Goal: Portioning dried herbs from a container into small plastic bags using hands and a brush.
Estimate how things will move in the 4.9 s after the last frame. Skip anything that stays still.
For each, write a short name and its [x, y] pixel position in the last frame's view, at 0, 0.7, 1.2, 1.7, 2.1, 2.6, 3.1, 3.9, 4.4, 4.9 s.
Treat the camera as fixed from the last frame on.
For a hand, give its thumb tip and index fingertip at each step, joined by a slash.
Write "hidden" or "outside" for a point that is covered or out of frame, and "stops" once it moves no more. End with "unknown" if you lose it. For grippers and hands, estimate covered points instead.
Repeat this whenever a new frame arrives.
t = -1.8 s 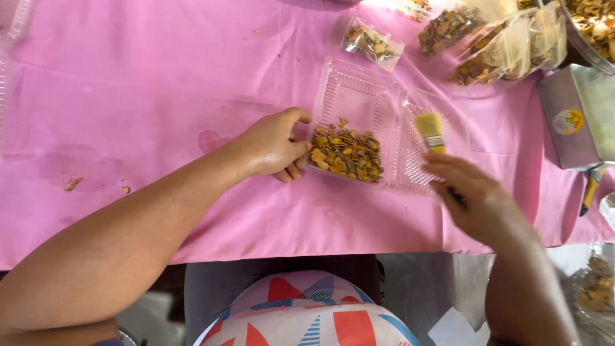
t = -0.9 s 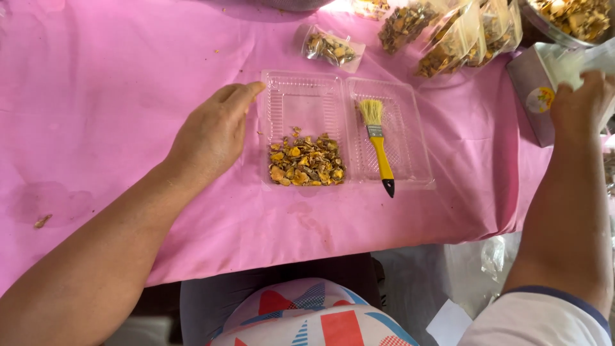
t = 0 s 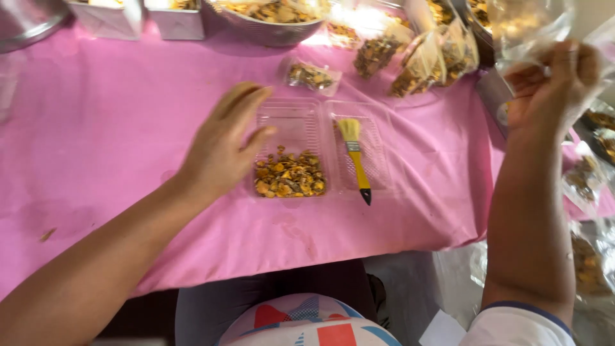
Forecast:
small clear plastic bag: [533, 31] [267, 66] [278, 89] [280, 118] [279, 119] [272, 125] [267, 145] [270, 134] [262, 127] [260, 116]
long curved dried herb slice: hidden hidden hidden hidden hidden hidden hidden [289, 213] [289, 213] [299, 172]
left hand: [275, 131]/[273, 92] [310, 115]/outside [304, 133]/[296, 54] [301, 156]/[300, 85] [276, 139]/[287, 106] [290, 156]/[280, 112] [248, 178]/[266, 130] [300, 167]/[297, 115] [316, 160]/[309, 98] [277, 135]/[282, 89]
right hand: [566, 39]/[560, 54] [302, 95]/[299, 93] [317, 94]/[314, 80] [299, 134]/[287, 139] [300, 154]/[284, 138] [310, 142]/[298, 129] [305, 186]/[280, 177] [300, 127]/[304, 109] [313, 106]/[310, 106] [299, 221]/[284, 223]

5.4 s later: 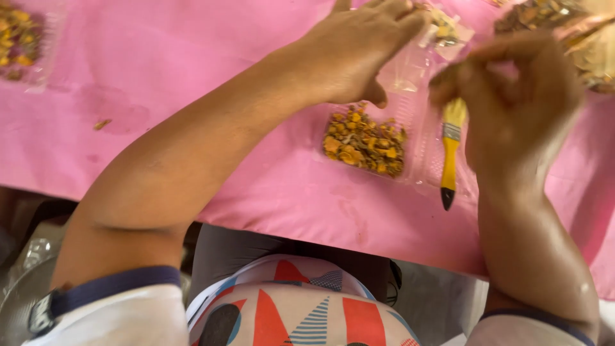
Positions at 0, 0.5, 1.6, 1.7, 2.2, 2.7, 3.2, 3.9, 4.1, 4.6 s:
small clear plastic bag: [406, 65] [416, 78] [441, 55] [437, 62] [473, 30] [461, 48] [445, 55] [434, 64] [408, 59] [376, 78]
long curved dried herb slice: [437, 86] [420, 60] hidden hidden hidden hidden hidden hidden hidden hidden
left hand: [382, 116]/[416, 38] [403, 129]/[438, 43] [423, 30]/[442, 19] [421, 38]/[442, 33] [434, 97]/outside [411, 124]/outside [423, 101]/outside [393, 84]/[438, 11] [350, 54]/[382, 42] [328, 92]/[371, 33]
right hand: [464, 62]/[478, 56] [434, 54]/[452, 54] [444, 80]/[448, 70] [435, 96]/[426, 87] [471, 48]/[465, 27] [468, 62]/[445, 64] [440, 75]/[427, 55] [435, 78]/[412, 85] [453, 78]/[440, 64] [385, 142]/[364, 133]

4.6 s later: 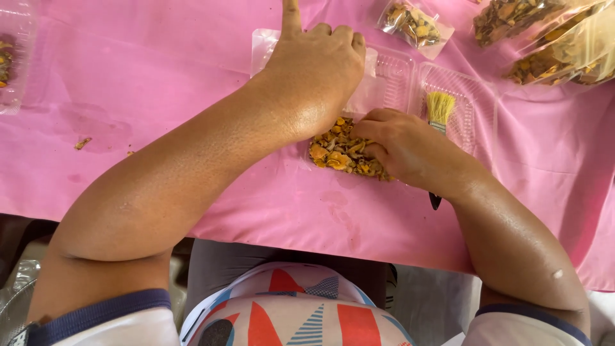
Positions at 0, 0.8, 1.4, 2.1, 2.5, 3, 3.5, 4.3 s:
small clear plastic bag: [361, 82] [374, 98] [401, 62] [425, 87] [359, 72] [345, 92] [351, 87] [407, 71]
left hand: [315, 98]/[354, 37] [328, 115]/[370, 55] [387, 118]/[398, 19] [417, 138]/[453, 32] [350, 112]/[343, 80] [310, 105]/[335, 63] [306, 103]/[343, 49] [390, 113]/[416, 15]
right hand: [375, 145]/[353, 137] [377, 104]/[393, 81] [418, 67]/[419, 59] [404, 136]/[398, 103] [412, 99]/[416, 82] [354, 158]/[335, 138] [375, 115]/[370, 101] [457, 51]/[449, 37]

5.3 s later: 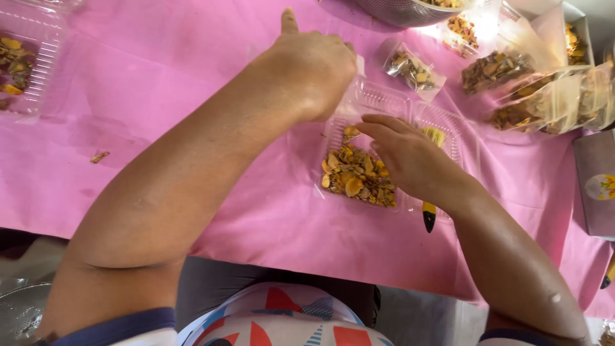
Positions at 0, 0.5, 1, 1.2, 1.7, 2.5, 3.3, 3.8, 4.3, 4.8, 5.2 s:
small clear plastic bag: [354, 82] [359, 107] [359, 107] [361, 105] [392, 93] [408, 92] [361, 94] [361, 115] [389, 107] [403, 113] [414, 104]
left hand: [317, 100]/[342, 64] [332, 104]/[345, 90] [325, 107]/[360, 73] [318, 110]/[366, 67] [372, 130]/[388, 60] [403, 93]/[421, 73] [316, 116]/[360, 65] [320, 130]/[362, 84] [357, 132]/[380, 109] [373, 132]/[388, 115] [409, 131]/[424, 86]
right hand: [374, 145]/[358, 127] [336, 145]/[363, 140] [354, 143]/[354, 138] [389, 111]/[388, 102] [416, 48]/[422, 43] [427, 72]/[418, 69] [358, 194]/[336, 166] [378, 157]/[379, 138] [393, 124]/[410, 99] [422, 109]/[427, 90] [432, 86]/[441, 77]

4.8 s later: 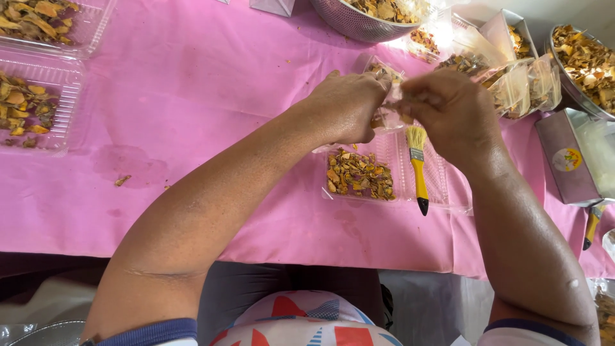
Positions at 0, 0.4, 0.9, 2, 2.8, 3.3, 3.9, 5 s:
small clear plastic bag: [386, 111] [394, 101] [395, 103] [401, 95] [408, 81] [417, 83] [397, 104] [399, 92]
left hand: [363, 130]/[373, 114] [393, 123]/[400, 85] [411, 121]/[419, 77] [382, 121]/[397, 62] [409, 139]/[399, 22] [419, 78]/[420, 50] [402, 79]/[406, 87] [413, 140]/[398, 39]
right hand: [401, 104]/[403, 88] [407, 84]/[413, 75] [419, 116]/[404, 99] [395, 114]/[381, 121] [415, 75]/[404, 81] [443, 77]/[431, 68] [416, 121]/[384, 119] [393, 95]/[387, 94]

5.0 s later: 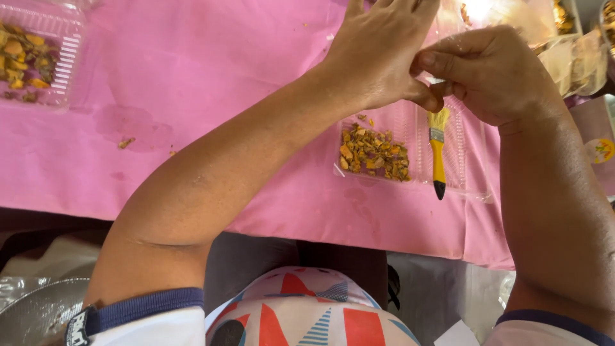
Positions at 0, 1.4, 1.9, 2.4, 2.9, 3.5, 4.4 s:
small clear plastic bag: [428, 62] [367, 107] [395, 104] [407, 85] [393, 72] [374, 115] [389, 105]
left hand: [437, 118]/[433, 0] [332, 101]/[392, 28] [366, 110]/[425, 24] [396, 116]/outside [362, 95]/[401, 28] [343, 115]/[407, 36] [357, 107]/[438, 34]
right hand: [422, 65]/[414, 64] [380, 133]/[373, 123] [400, 96]/[403, 87] [434, 103]/[415, 82] [427, 118]/[428, 86] [398, 148]/[384, 129] [404, 109]/[403, 94]

